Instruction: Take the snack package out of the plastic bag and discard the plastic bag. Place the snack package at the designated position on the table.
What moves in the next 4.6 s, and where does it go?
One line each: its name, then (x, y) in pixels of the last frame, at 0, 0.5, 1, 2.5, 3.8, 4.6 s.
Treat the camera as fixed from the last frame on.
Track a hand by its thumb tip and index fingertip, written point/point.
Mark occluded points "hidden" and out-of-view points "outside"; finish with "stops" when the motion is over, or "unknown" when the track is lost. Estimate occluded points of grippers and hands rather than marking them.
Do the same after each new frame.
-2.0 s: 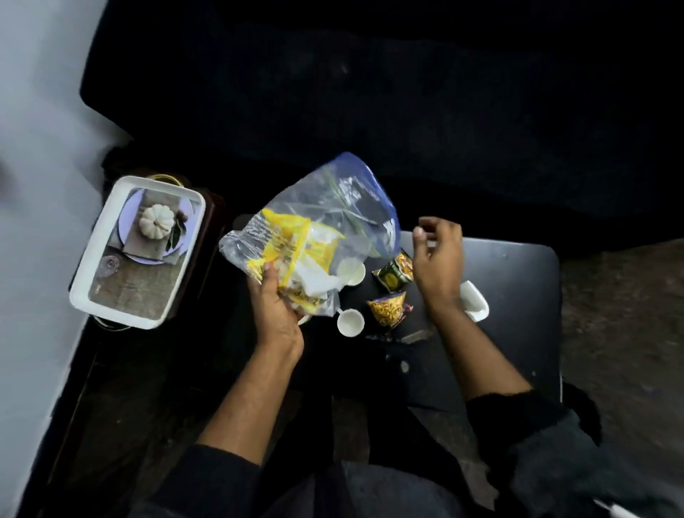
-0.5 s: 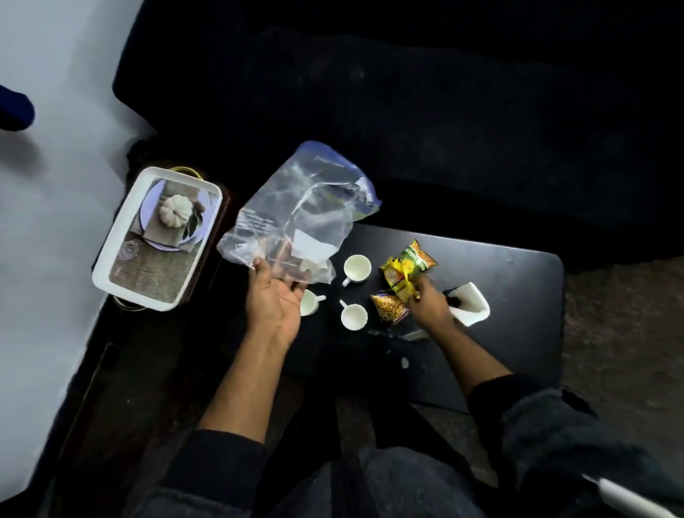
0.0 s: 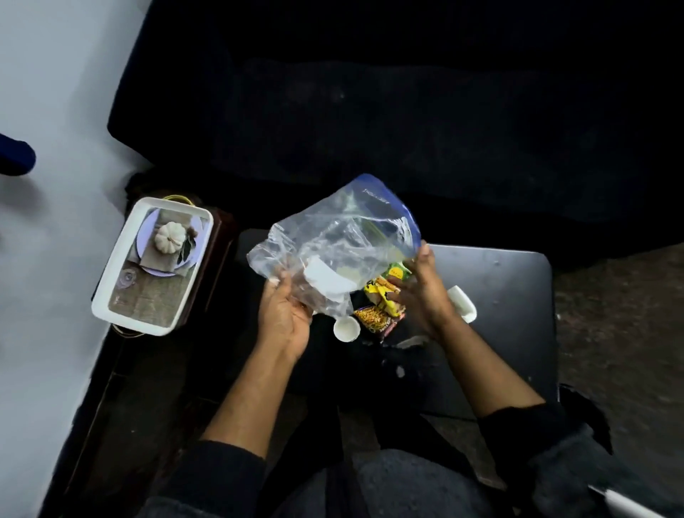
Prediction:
clear plastic zip bag with blue top: (336, 244) (434, 298) (630, 462) (554, 443) (554, 443) hidden
yellow soya chunks packet: (383, 295) (383, 295) (383, 295) (383, 295) (343, 297) (294, 249)
left hand: (291, 273)/(297, 264) (440, 320)/(407, 238) (638, 482)/(641, 468) (502, 356)/(503, 329) (299, 293)/(338, 303) (264, 251)/(273, 249)
right hand: (414, 247)/(410, 244) (418, 293)/(426, 289) (584, 470)/(627, 431) (529, 337)/(533, 322) (375, 293)/(360, 283) (289, 231)/(324, 213)

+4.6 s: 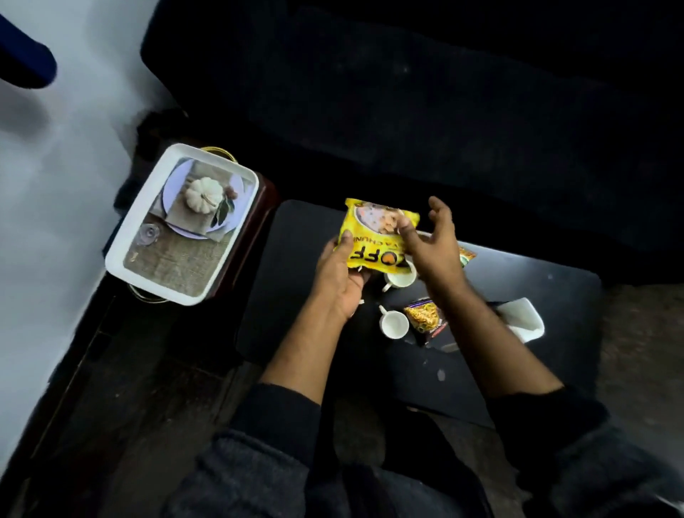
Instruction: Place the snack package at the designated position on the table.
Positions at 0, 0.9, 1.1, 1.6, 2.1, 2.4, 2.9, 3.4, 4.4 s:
yellow soya chunks packet: (377, 236) (340, 220) (337, 225) stops
green snack packet: (462, 255) (462, 255) (462, 255) (441, 257) (426, 235) (410, 219) (379, 236) stops
dark mixture snack packet: (426, 318) (426, 318) (426, 318) (426, 318) (426, 318) (426, 318) (426, 318) (426, 318) (452, 253)
left hand: (352, 234)/(356, 233) (328, 225)/(325, 210) (319, 231)/(323, 217) (400, 222)/(400, 212) (433, 224)/(422, 207) (401, 219)/(393, 208) (378, 242)/(371, 233) (418, 244)/(415, 235) (444, 261)/(434, 245)
right hand: (396, 217)/(425, 202) (351, 229)/(349, 209) (351, 230)/(346, 209) (437, 250)/(455, 236) (431, 238)/(442, 197) (424, 229)/(436, 207) (387, 246)/(393, 228) (430, 262)/(439, 252) (445, 253)/(471, 246)

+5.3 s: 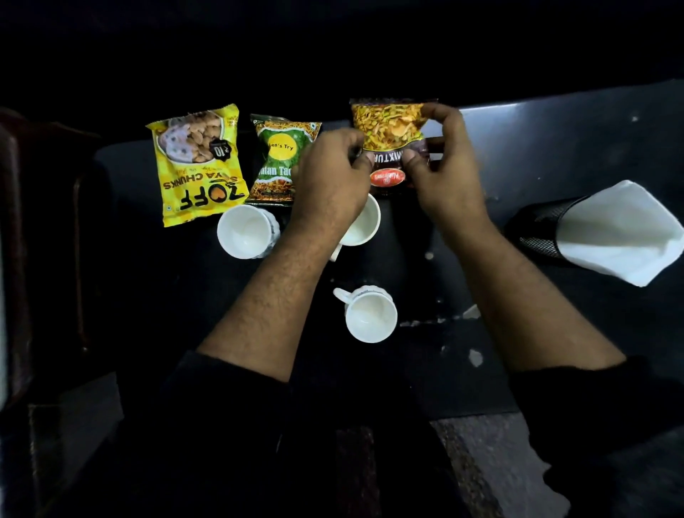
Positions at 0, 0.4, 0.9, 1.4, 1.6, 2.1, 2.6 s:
green snack packet: (281, 158) (281, 158) (287, 157) (281, 159) (283, 152) (280, 135) (288, 127)
dark mixture snack packet: (389, 144) (386, 142) (404, 144) (377, 135) stops
left hand: (372, 148)/(369, 138) (347, 139)/(343, 115) (303, 150)/(260, 117) (298, 152)/(248, 136) (311, 177)/(274, 153) (236, 102)/(249, 90) (250, 106)/(270, 105)
right hand: (410, 151)/(425, 110) (417, 142)/(435, 109) (430, 169)/(438, 137) (328, 109)/(325, 86) (274, 139)/(281, 80) (258, 100)/(267, 95) (272, 104)/(315, 108)

